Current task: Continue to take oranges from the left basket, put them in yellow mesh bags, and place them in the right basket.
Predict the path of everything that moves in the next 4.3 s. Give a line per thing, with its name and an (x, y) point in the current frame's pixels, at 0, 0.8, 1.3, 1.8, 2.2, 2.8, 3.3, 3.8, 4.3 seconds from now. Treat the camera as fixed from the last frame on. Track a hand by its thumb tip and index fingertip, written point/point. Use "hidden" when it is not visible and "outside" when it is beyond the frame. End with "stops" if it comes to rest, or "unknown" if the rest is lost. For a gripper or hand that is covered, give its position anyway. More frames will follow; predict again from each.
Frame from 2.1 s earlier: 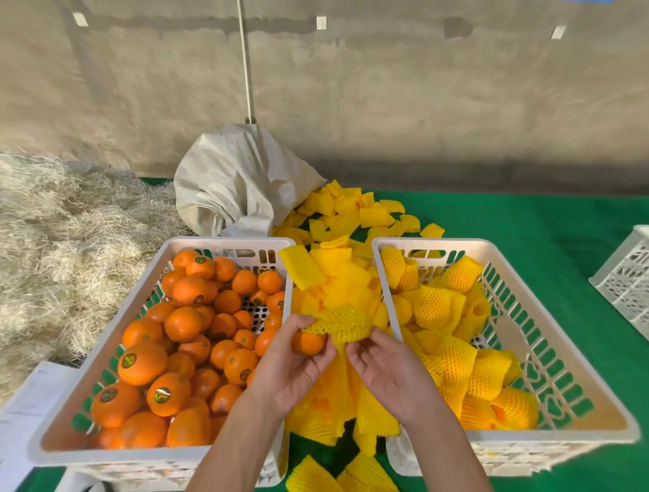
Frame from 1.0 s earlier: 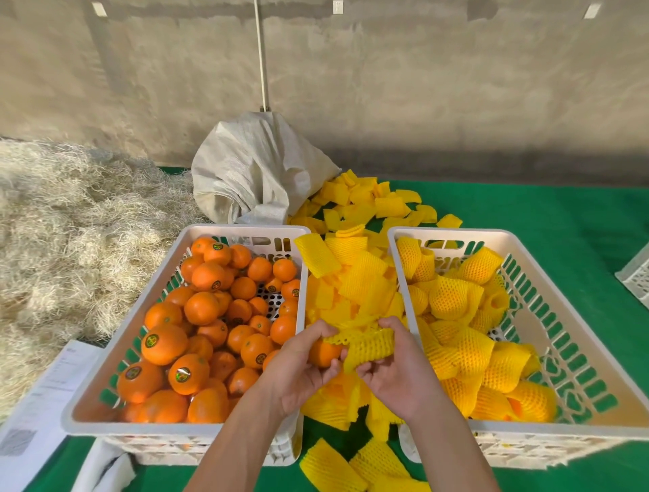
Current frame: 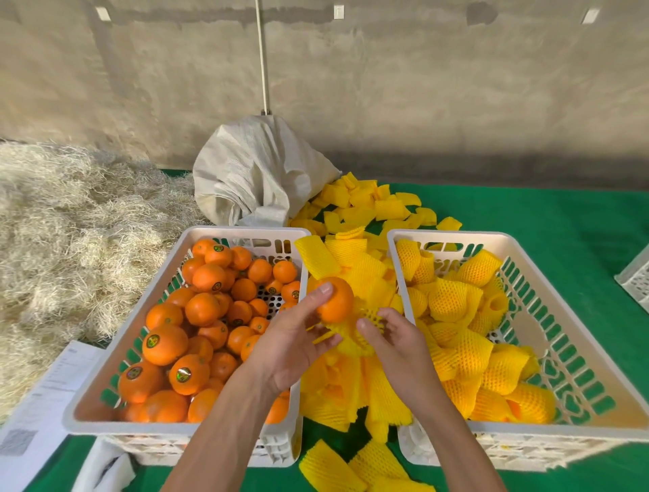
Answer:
orange: (333, 300) (340, 317) (346, 308) (355, 301) (365, 301) (444, 289) hidden hidden hidden
yellow foam mesh sleeve: (357, 329) (349, 306) (348, 293) (354, 292) (365, 291) (436, 286) (455, 297) stops
orange with sticker: (164, 344) (164, 344) (164, 344) (164, 344) (164, 344) (164, 344) (164, 344) (152, 343) (288, 299)
yellow foam mesh sleeve: hidden hidden hidden hidden hidden hidden hidden (351, 314) (333, 299)
left hand: (334, 289)/(343, 288) (364, 328)/(327, 278) (365, 323)/(338, 279) (360, 307)/(334, 271) (380, 304)/(363, 275) (432, 302)/(414, 265) (305, 294)/(295, 282) (186, 343)/(181, 322) (293, 282)/(300, 273)
right hand: (359, 320)/(355, 325) (365, 317)/(362, 304) (374, 311)/(373, 296) (370, 320)/(373, 311) (393, 308)/(392, 288) (437, 311)/(440, 298) (348, 318)/(355, 294) (329, 332)/(340, 311) (321, 289)/(338, 313)

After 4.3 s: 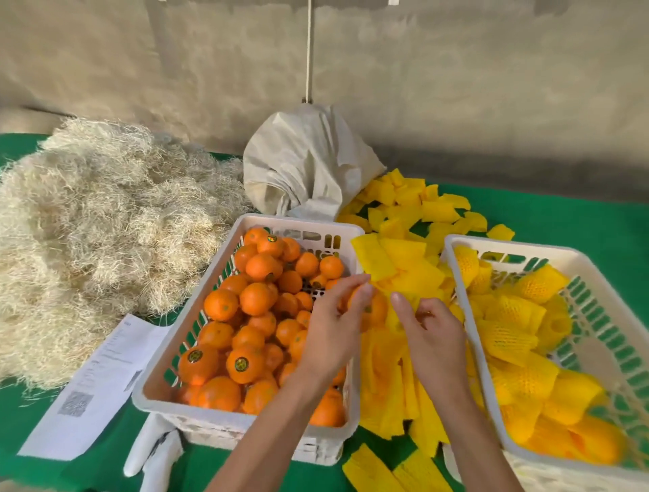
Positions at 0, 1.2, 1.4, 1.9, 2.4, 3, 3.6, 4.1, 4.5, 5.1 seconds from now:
orange with sticker: (366, 305) (439, 322) (409, 318) (407, 340) (388, 324) (392, 318) (403, 324) (402, 316) (437, 322) hidden
yellow foam mesh sleeve: (408, 308) (434, 314) (419, 322) (415, 315) (394, 308) (381, 298) (392, 308) (391, 302) (419, 306) (499, 320)
left hand: (367, 286)/(372, 277) (439, 310)/(426, 302) (406, 307)/(400, 303) (428, 341)/(422, 314) (405, 318)/(382, 306) (402, 322)/(356, 289) (406, 309)/(388, 306) (418, 317)/(380, 296) (443, 324)/(418, 300) (498, 309)/(486, 290)
right hand: (396, 297)/(411, 324) (420, 326)/(426, 315) (426, 316)/(424, 329) (424, 312)/(431, 318) (416, 320)/(415, 319) (413, 323)/(415, 317) (420, 327)/(422, 308) (418, 343)/(419, 326) (451, 325)/(458, 305) (514, 328)/(522, 310)

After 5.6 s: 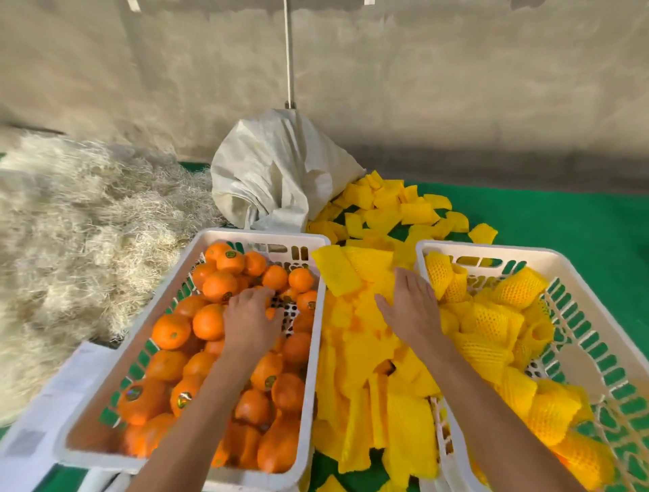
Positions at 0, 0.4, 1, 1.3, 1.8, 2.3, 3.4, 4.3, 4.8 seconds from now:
orange with sticker: (220, 286) (207, 277) (343, 250) (358, 263) (348, 264) (371, 272) (378, 292) (363, 270) (362, 274)
yellow foam mesh sleeve: (390, 284) (388, 280) (380, 255) (387, 260) (383, 265) (399, 270) (380, 270) (366, 255) (371, 260)
flat yellow foam sleeve: (337, 270) (337, 270) (314, 246) (315, 288) stops
left hand: (281, 309)/(272, 292) (237, 303)/(221, 271) (361, 250)/(350, 244) (350, 259)/(365, 262) (329, 254)/(355, 254) (354, 256)/(375, 262) (385, 279)/(381, 301) (366, 269)/(369, 264) (373, 273)/(368, 266)
right hand: (379, 292)/(400, 266) (378, 283)/(388, 279) (390, 263)/(385, 274) (386, 268)/(381, 273) (398, 264)/(401, 252) (386, 274)/(399, 263) (392, 262)/(392, 268) (383, 271)/(383, 256) (384, 278)/(379, 260)

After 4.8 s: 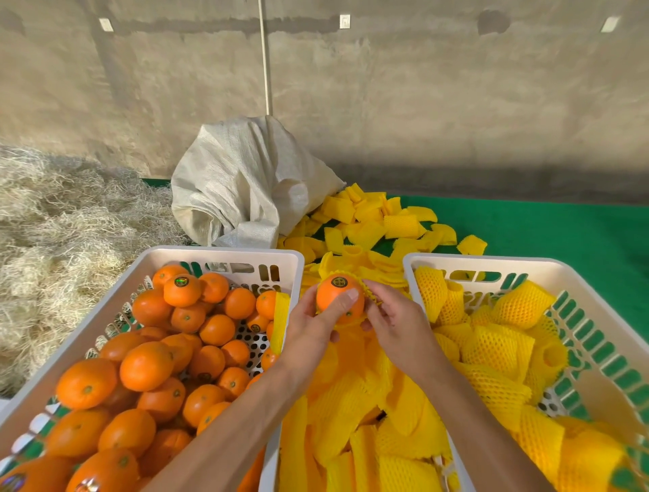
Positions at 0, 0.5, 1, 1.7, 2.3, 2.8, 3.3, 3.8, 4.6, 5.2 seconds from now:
orange with sticker: (340, 296) (347, 307) (326, 300) (341, 292) (339, 296) (352, 300) (339, 298) (346, 297) (331, 298) (354, 301)
yellow foam mesh sleeve: (351, 278) (360, 291) (341, 289) (347, 275) (343, 276) (352, 281) (336, 278) (349, 277) (338, 279) (352, 281)
left hand: (354, 294)/(348, 285) (359, 304)/(352, 299) (341, 282)/(328, 285) (346, 289)/(339, 283) (340, 282)/(343, 280) (361, 305)/(345, 285) (351, 291)/(318, 287) (356, 297)/(351, 281) (353, 296)/(315, 272) (360, 307)/(337, 284)
right hand: (368, 300)/(361, 278) (376, 292)/(374, 288) (356, 295)/(359, 292) (371, 291)/(365, 304) (363, 289)/(359, 275) (371, 302)/(364, 274) (368, 289)/(368, 285) (369, 294)/(360, 273) (355, 297)/(367, 293) (364, 301)/(360, 277)

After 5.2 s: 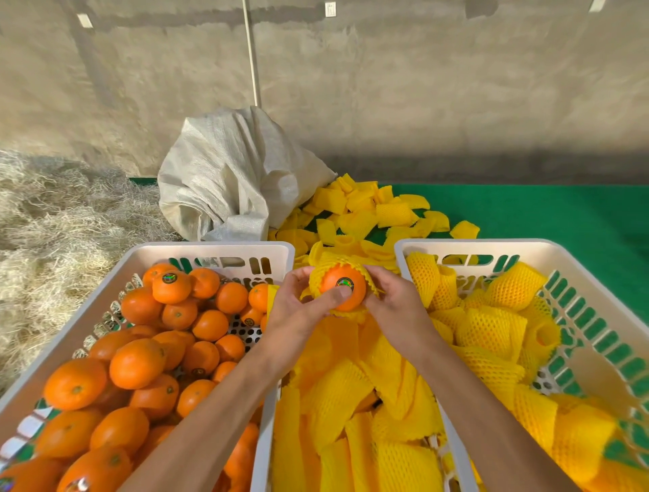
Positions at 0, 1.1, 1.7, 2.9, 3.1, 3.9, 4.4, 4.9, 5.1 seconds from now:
orange with sticker: (343, 287) (321, 287) (335, 288) (439, 266) (457, 310) stops
yellow foam mesh sleeve: (340, 267) (321, 271) (331, 272) (434, 260) (455, 304) stops
small orange: hidden hidden hidden hidden (255, 335) (254, 350) (312, 277) stops
yellow foam mesh sleeve: hidden hidden hidden hidden hidden hidden (319, 337) (344, 295) (341, 300)
left hand: (349, 293)/(326, 272) (338, 285)/(306, 270) (343, 287)/(328, 266) (275, 277)/(273, 286) (270, 337)/(258, 326) (272, 336)/(255, 338) (325, 280)/(301, 261) (314, 270)/(301, 258) (310, 269)/(295, 256)
right hand: (354, 287)/(349, 264) (347, 286)/(348, 261) (355, 291)/(352, 265) (420, 281)/(444, 239) (388, 287)/(397, 262) (312, 346)/(312, 333) (301, 357)/(307, 313) (352, 285)/(344, 278) (340, 284)/(340, 272)

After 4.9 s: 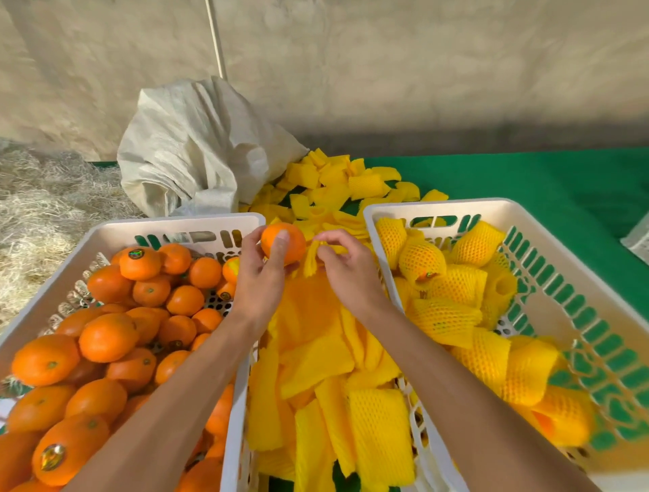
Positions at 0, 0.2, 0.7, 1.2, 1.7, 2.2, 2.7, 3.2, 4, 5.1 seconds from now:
small orange: (283, 242) (281, 243) (277, 237) (323, 262) (306, 253) (281, 247) (286, 249) (299, 250) (291, 253) (307, 251)
yellow foam mesh sleeve: (314, 256) (311, 260) (309, 269) (341, 262) (332, 240) (304, 236) (310, 248) (310, 237) (302, 234) (310, 233)
left hand: (282, 232)/(271, 224) (279, 231)/(264, 222) (263, 227)/(276, 224) (312, 251)/(330, 246) (304, 238)/(310, 247) (296, 236)/(287, 239) (278, 231)/(292, 237) (313, 251)/(290, 224) (308, 237)/(281, 234) (315, 248)/(304, 233)
right hand: (321, 246)/(313, 239) (309, 244)/(309, 234) (308, 269)/(302, 244) (318, 263)/(337, 248) (331, 237)/(330, 238) (308, 245)/(320, 250) (304, 262)/(308, 245) (314, 252)/(317, 241) (319, 235)/(317, 227) (325, 251)/(320, 236)

